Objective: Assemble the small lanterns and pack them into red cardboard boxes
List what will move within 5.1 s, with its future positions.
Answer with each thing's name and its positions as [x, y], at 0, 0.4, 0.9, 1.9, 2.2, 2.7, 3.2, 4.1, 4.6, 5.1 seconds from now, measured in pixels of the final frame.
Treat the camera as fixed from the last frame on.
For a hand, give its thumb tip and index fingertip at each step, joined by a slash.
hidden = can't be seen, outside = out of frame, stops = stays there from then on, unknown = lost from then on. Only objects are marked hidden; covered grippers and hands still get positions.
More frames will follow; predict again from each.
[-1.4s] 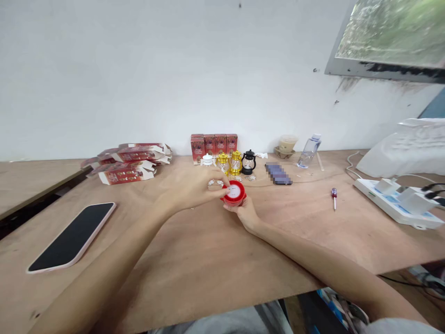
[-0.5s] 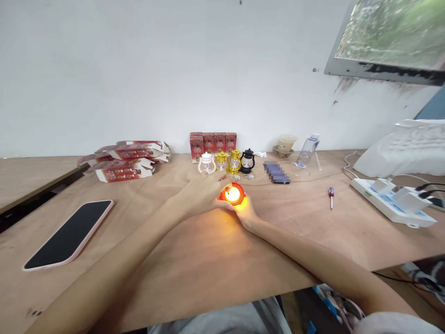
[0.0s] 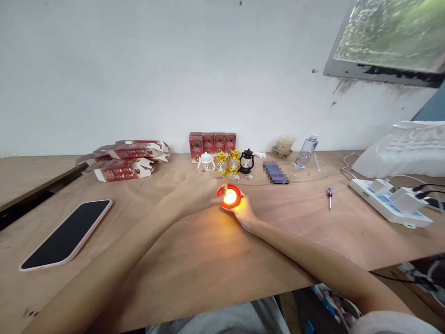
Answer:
small clear plastic tab: hidden hidden [191, 208] [191, 208] [191, 208] [191, 208] [191, 208] [197, 201] [200, 198] hidden
left hand: [224, 193]/[219, 193] [227, 196]/[219, 196] [198, 188]/[197, 193] [200, 197]/[198, 198] [200, 197]/[194, 201] [194, 197]/[198, 197] [195, 198]/[196, 197] [196, 197]/[198, 195] [196, 195]/[200, 197] [199, 196]/[198, 201]

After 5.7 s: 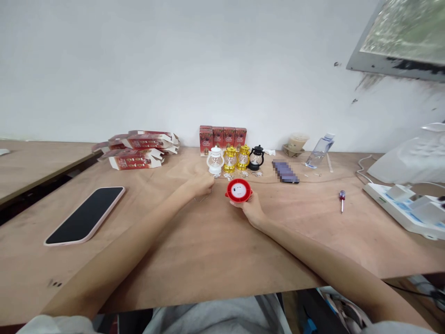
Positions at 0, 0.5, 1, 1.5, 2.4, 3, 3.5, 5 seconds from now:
right hand: [228, 201]/[231, 187] [228, 200]/[231, 188] [232, 197]/[236, 187] stops

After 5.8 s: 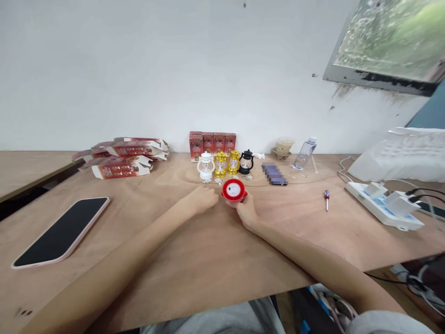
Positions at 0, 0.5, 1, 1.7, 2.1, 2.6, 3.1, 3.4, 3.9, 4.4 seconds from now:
small clear plastic tab: hidden hidden hidden [213, 177] [230, 187] hidden hidden hidden hidden hidden
left hand: [213, 205]/[211, 205] [212, 205]/[213, 206] [214, 208]/[216, 208] [213, 176]/[211, 180] [233, 185]/[229, 188] [232, 187]/[226, 190] [234, 186]/[230, 187] [233, 185]/[229, 187] [233, 186]/[227, 191] [234, 186]/[231, 188]

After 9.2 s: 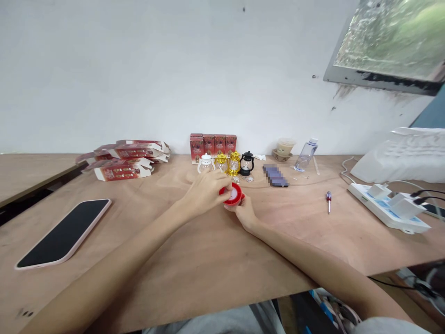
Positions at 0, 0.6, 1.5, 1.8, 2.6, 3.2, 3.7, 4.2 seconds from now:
small red lantern: [232, 196] [231, 197] [231, 198] [231, 197] [230, 197] [233, 185] [231, 192] [231, 205]
wire lantern handle: [196, 212] [196, 212] [196, 212] [196, 212] [196, 212] [196, 212] [202, 212] [207, 190]
left hand: [230, 190]/[225, 195] [229, 191]/[229, 196] [228, 190]/[226, 194] [228, 190]/[225, 194] [227, 191]/[224, 191] [198, 200]/[196, 203] [204, 211]/[205, 211] [209, 176]/[214, 182]
right hand: [224, 205]/[226, 193] [223, 205]/[225, 194] [223, 205]/[225, 194] [223, 205]/[226, 195] [223, 206]/[225, 194] [225, 197]/[233, 190] [234, 193]/[239, 186] [237, 185]/[227, 193]

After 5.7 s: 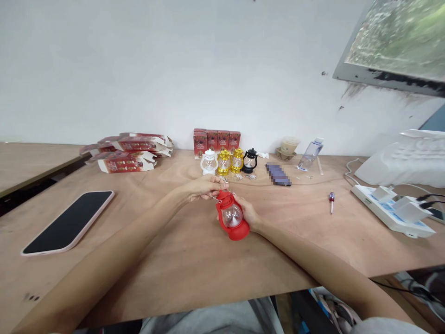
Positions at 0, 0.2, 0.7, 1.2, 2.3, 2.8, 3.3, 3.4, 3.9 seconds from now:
small red lantern: [232, 215] [232, 215] [232, 215] [230, 211] [232, 209] [225, 209] [226, 203] [226, 203] [232, 189]
wire lantern handle: [216, 196] [217, 196] [216, 194] [213, 190] hidden [218, 180] [227, 209] [226, 210] [231, 191]
left hand: [234, 189]/[221, 191] [235, 189]/[223, 190] [228, 185]/[223, 184] [224, 184]/[217, 180] unknown
right hand: [232, 192]/[220, 203] [232, 192]/[221, 201] [230, 191]/[221, 200] [231, 189]/[223, 199] [229, 187]/[220, 201] [225, 204]/[218, 197] [227, 207]/[225, 192] [228, 210]/[225, 192] [235, 197]/[238, 181]

